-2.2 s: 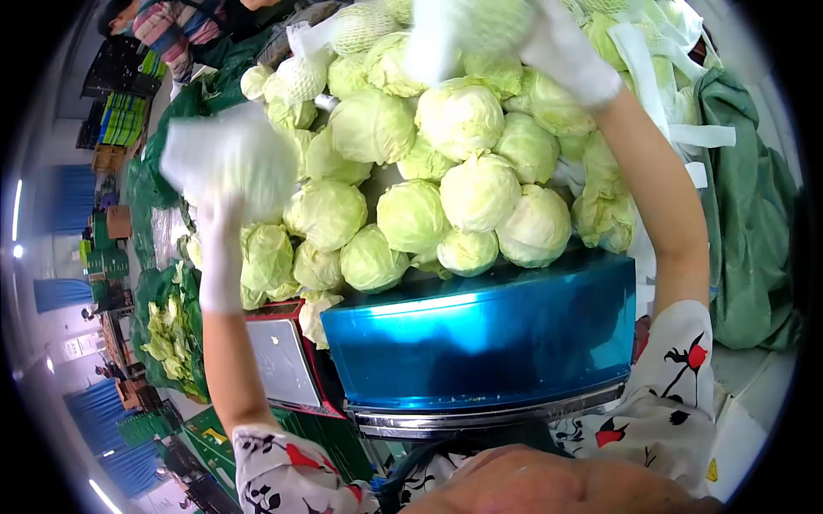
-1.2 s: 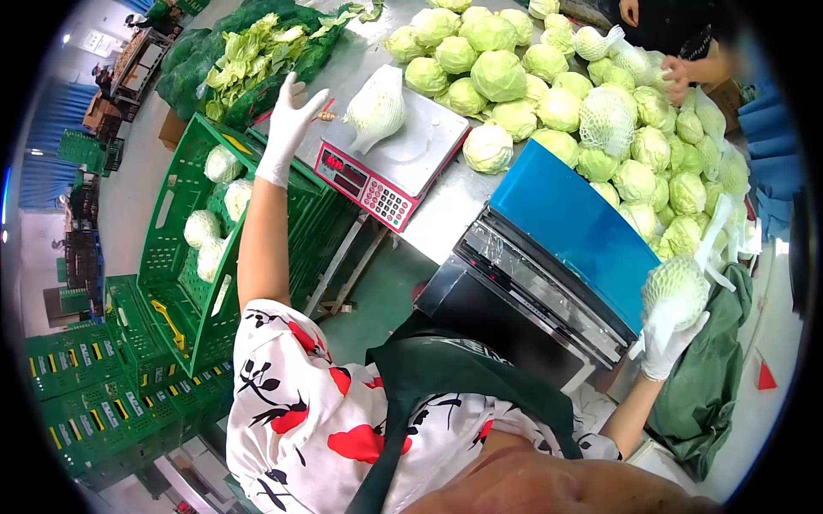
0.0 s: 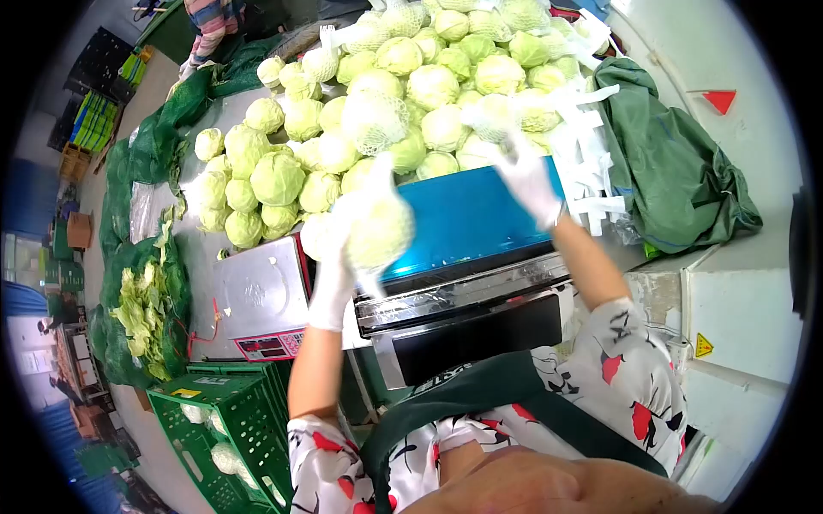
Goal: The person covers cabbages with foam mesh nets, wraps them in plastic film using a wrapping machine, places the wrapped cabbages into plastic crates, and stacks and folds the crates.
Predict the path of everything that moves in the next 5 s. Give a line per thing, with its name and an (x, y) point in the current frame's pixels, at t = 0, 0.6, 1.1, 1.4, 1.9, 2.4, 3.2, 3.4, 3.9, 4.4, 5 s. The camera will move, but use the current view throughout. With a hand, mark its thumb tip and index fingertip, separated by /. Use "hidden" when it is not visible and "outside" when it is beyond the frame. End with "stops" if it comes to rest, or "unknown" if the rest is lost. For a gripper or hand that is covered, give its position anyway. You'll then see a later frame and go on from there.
cabbage in white foam net: (377, 229) (467, 246) (467, 246) (455, 228) (491, 345) (472, 352) (436, 381) (449, 381) (450, 397) (274, 419) (210, 438)
cabbage in white foam net: (374, 125) (374, 125) (374, 125) (374, 125) (374, 125) (374, 125) (374, 125) (374, 125) (374, 125) (366, 108) (422, 189)
clear plastic wrapping film: (463, 290) (463, 290) (486, 342) (462, 265) (469, 308) (466, 338) (451, 376) (460, 381) (458, 292) stops
left hand: (347, 222)/(356, 206) (385, 312)/(354, 288) (402, 425)/(415, 401) (449, 270)/(424, 194) (481, 371)/(466, 330) (445, 377)/(451, 364) (404, 392)/(414, 382) (397, 396)/(406, 394) (421, 370)/(417, 349) (231, 437)/(243, 408) (342, 298)/(309, 269)
right hand: (486, 151)/(500, 127) (549, 262)/(577, 244) (592, 346)/(581, 335) (479, 257)/(470, 184) (508, 347)/(505, 319) (507, 357)/(498, 360) (487, 380)/(486, 377) (514, 366)/(511, 375) (428, 398)/(414, 396) (352, 139)/(388, 88) (432, 188)/(440, 163)

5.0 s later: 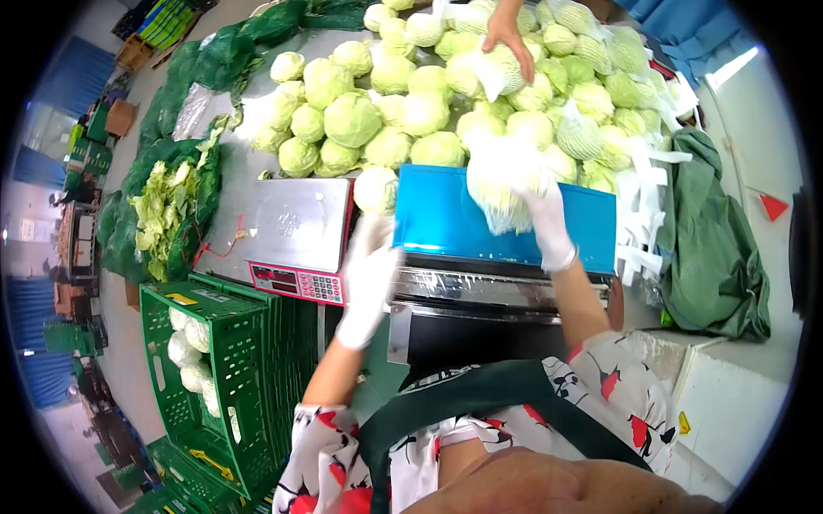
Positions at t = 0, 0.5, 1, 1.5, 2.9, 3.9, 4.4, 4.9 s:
cabbage in white foam net: (504, 177) (524, 256) (524, 256) (508, 228) (477, 375) (353, 434) (191, 455) (182, 427)
green plastic folding crate: (203, 379) (203, 379) (203, 379) (203, 379) (203, 379) (203, 379) (203, 379) (205, 396)
clear plastic wrapping film: (495, 288) (495, 288) (500, 295) (501, 265) (476, 380) hidden hidden hidden
left hand: (395, 253)/(371, 213) (442, 264)/(411, 221) (428, 298)/(435, 285) (482, 277)/(482, 190) (432, 373)/(438, 377) (300, 429)/(319, 420) (177, 479)/(180, 464) (195, 472)/(198, 470)
right hand: (514, 180)/(524, 161) (582, 280)/(612, 265) (573, 313)/(569, 304) (520, 274)/(527, 192) (514, 388)/(514, 385) (360, 389)/(342, 364) (213, 415)/(207, 404) (157, 307)/(158, 293)

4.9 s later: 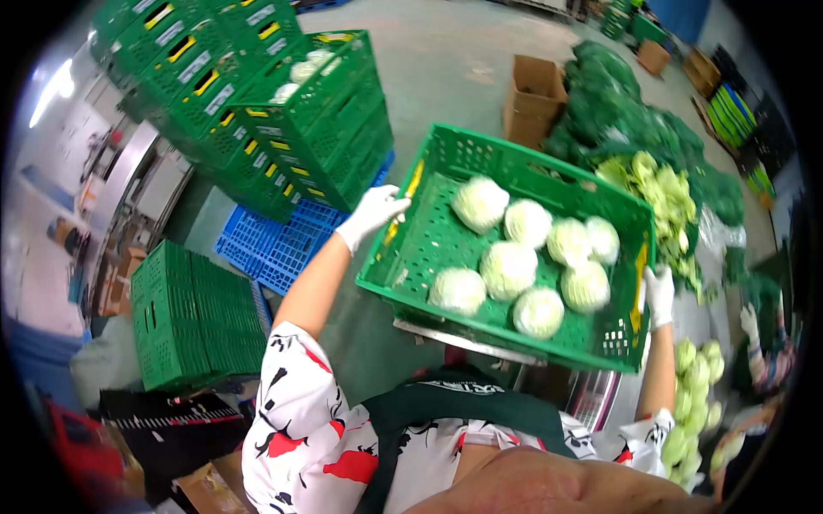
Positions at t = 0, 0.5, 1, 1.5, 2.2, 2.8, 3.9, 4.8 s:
cabbage in white foam net: (480, 203) (471, 198) (276, 124) (219, 85) (267, 52) (267, 52) hidden hidden
green plastic folding crate: (512, 251) (504, 242) (322, 154) (258, 96) (297, 63) (302, 55) (343, 40) (343, 40)
green plastic folding crate: hidden hidden hidden hidden hidden hidden (495, 346) (479, 303)
left hand: (408, 203)/(401, 197) (388, 192)/(390, 187) (200, 135)/(204, 132) (162, 112)/(169, 111) (230, 75)/(230, 75) (230, 69)/(233, 71) (268, 102)/(276, 101) (470, 341)/(468, 324)
right hand: (646, 268)/(652, 269) (648, 259)/(646, 272) (477, 106)/(478, 118) (346, 1)/(350, 6) outside outside/(370, 4) (492, 325)/(498, 329) (552, 246)/(572, 249)

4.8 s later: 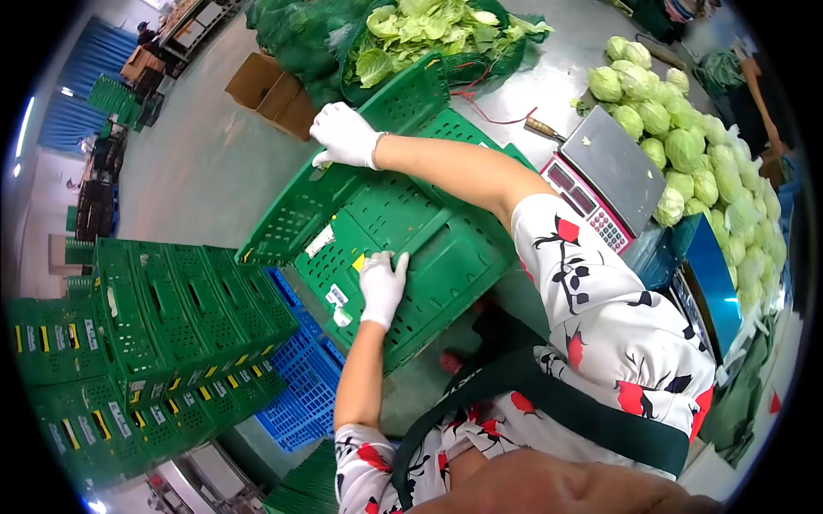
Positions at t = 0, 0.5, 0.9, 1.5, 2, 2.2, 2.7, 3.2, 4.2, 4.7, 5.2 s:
cabbage in white foam net: hidden hidden hidden (676, 84) (676, 84) (676, 84) (668, 82) (676, 103) (566, 77) (639, 87) (687, 148)
green plastic folding crate: (386, 231) (408, 239) (402, 234) (381, 161) stops
left hand: (408, 260)/(393, 258) (432, 327)/(431, 306) (386, 325)/(372, 337) (503, 264)/(505, 235) (637, 203)/(641, 178) (672, 137)/(673, 112) (674, 91)/(664, 60) (676, 105)/(667, 87) (579, 113)/(548, 100) (633, 90)/(615, 71) (667, 139)/(656, 122)
right hand: (319, 163)/(326, 142) (455, 248)/(451, 237) (467, 208)/(480, 194) (603, 192)/(597, 178) (698, 200)/(693, 197) (709, 185)/(702, 182) (704, 155)/(697, 152) (697, 124)/(686, 121) (605, 72)/(597, 60) (647, 87)/(637, 85) (696, 171)/(700, 171)

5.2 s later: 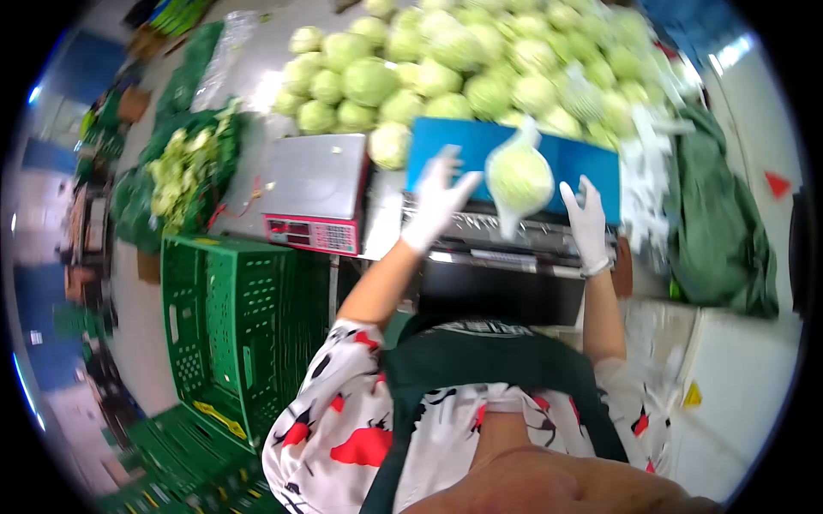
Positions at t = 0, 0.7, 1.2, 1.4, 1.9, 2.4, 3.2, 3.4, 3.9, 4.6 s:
cabbage in white foam net: (519, 177) (519, 177) (520, 174) (524, 229) (494, 308) (496, 319) (448, 321) (370, 286) (217, 315) hidden
cabbage in white foam net: hidden hidden hidden hidden hidden hidden (600, 69) (600, 69) (592, 61) (586, 27)
clear plastic wrapping film: (508, 234) (513, 265) (510, 214) (514, 242) (499, 291) (490, 325) (508, 243) stops
left hand: (476, 182)/(459, 159) (436, 243)/(441, 222) (515, 194)/(501, 151) (515, 227)/(504, 219) (481, 294)/(483, 315) (437, 313)/(447, 314) (434, 276)/(462, 289) (336, 257)/(363, 251) (187, 315)/(199, 311) (436, 67)/(433, 63)
right hand: (565, 192)/(583, 180) (616, 279)/(610, 273) (529, 197)/(539, 157) (548, 223)/(538, 220) (528, 294)/(505, 311) (553, 327)/(544, 341) (570, 217)/(574, 205) (609, 124)/(618, 121) (574, 55)/(617, 61) (584, 44)/(588, 53)

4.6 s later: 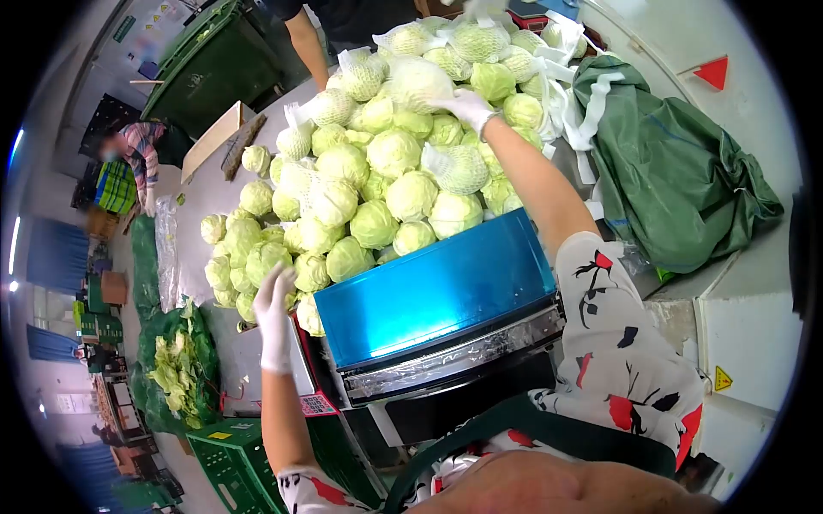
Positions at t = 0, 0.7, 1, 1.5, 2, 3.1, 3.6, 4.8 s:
cabbage in white foam net: (419, 84) (452, 102) (450, 120) (441, 119) (421, 309) (416, 321) (454, 440) (457, 454)
clear plastic wrapping film: (450, 357) (450, 357) (450, 357) (450, 357) (450, 357) (447, 330) (461, 389) (485, 433)
left hand: (281, 277)/(282, 263) (367, 188)/(371, 184) (399, 127)/(400, 127) (436, 140)/(398, 120) (431, 353)/(394, 324) (422, 354)/(386, 288) (435, 443)/(447, 414) (445, 450)/(444, 440)
right hand: (429, 103)/(442, 104) (444, 92)/(465, 81) (442, 119)/(455, 93) (445, 155)/(454, 89) (445, 341)/(441, 291) (453, 339)/(428, 267) (486, 419)/(486, 418) (453, 442)/(448, 446)

